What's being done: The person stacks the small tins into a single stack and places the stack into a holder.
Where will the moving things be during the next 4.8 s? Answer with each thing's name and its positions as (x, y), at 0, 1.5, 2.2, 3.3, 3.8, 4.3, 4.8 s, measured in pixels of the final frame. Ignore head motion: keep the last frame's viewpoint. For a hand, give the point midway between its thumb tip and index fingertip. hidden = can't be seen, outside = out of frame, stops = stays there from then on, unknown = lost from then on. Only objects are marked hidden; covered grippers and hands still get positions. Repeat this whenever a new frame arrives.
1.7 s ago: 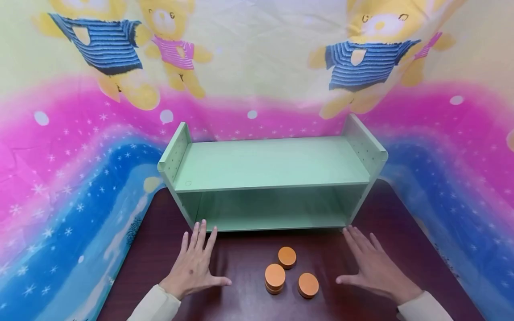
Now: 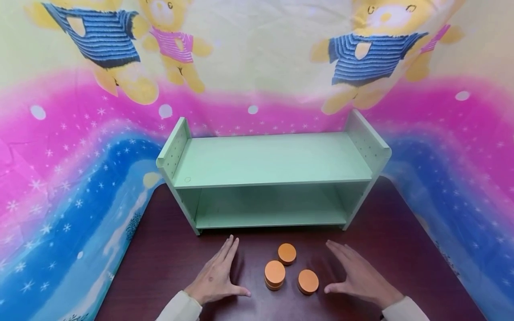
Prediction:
left hand: (246, 266) (264, 272) (270, 276) (276, 275) stops
right hand: (329, 266) (317, 277) (312, 280) (308, 280) (309, 279) (307, 276) (306, 272)

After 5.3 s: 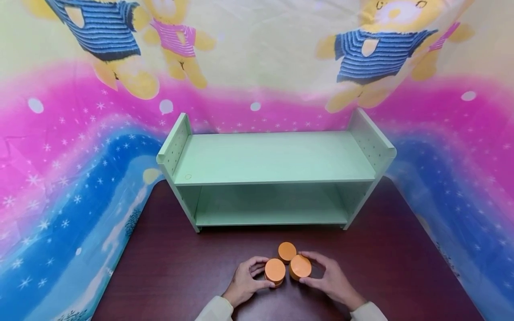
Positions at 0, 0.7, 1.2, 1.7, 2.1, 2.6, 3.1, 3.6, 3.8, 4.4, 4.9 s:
small round orange tin: (300, 267) (296, 264) (289, 265) (282, 265) (277, 267) stops
right hand: (302, 267) (297, 263) (291, 265) (284, 265) (278, 267) (276, 266) (276, 265) (276, 266) (277, 267) (284, 267) (288, 266)

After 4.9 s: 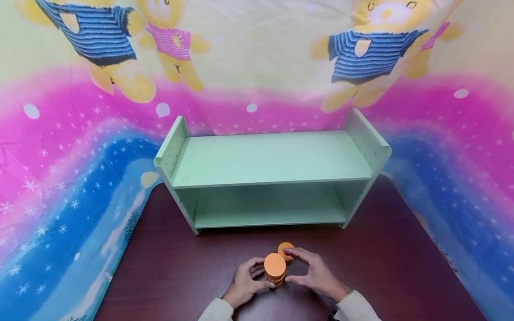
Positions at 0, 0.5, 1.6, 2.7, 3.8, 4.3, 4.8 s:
right hand: (287, 266) (289, 265) (292, 258) (292, 251) (287, 251) stops

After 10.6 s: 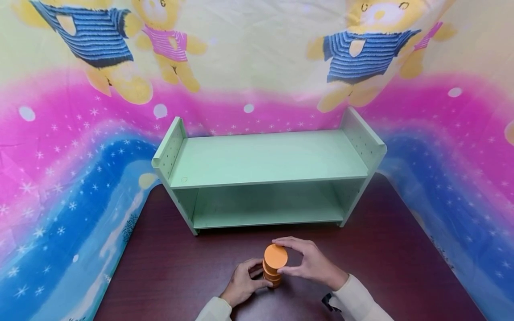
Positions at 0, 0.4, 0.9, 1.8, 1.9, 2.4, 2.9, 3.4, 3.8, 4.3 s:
right hand: (278, 258) (277, 259) (276, 260) (276, 262) (276, 262) (276, 261) (279, 263) (283, 267) (282, 268) (283, 272)

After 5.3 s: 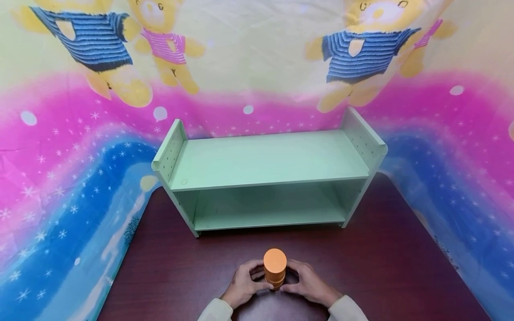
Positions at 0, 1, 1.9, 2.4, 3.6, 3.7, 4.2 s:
short stack of two orange tins: (275, 284) (275, 284) (274, 283) (273, 279) (274, 272) (273, 271) (271, 263)
small round orange tin: (275, 277) (275, 277) (274, 276) (273, 271) (273, 262) (273, 261) (271, 254)
small round orange tin: (275, 262) (275, 262) (274, 261) (273, 256) (273, 245) (272, 243) (270, 235)
left hand: (275, 277) (277, 280) (276, 280) (275, 275) (274, 268) (274, 267) (271, 260)
right hand: (279, 276) (277, 279) (275, 278) (275, 274) (274, 267) (274, 265) (273, 259)

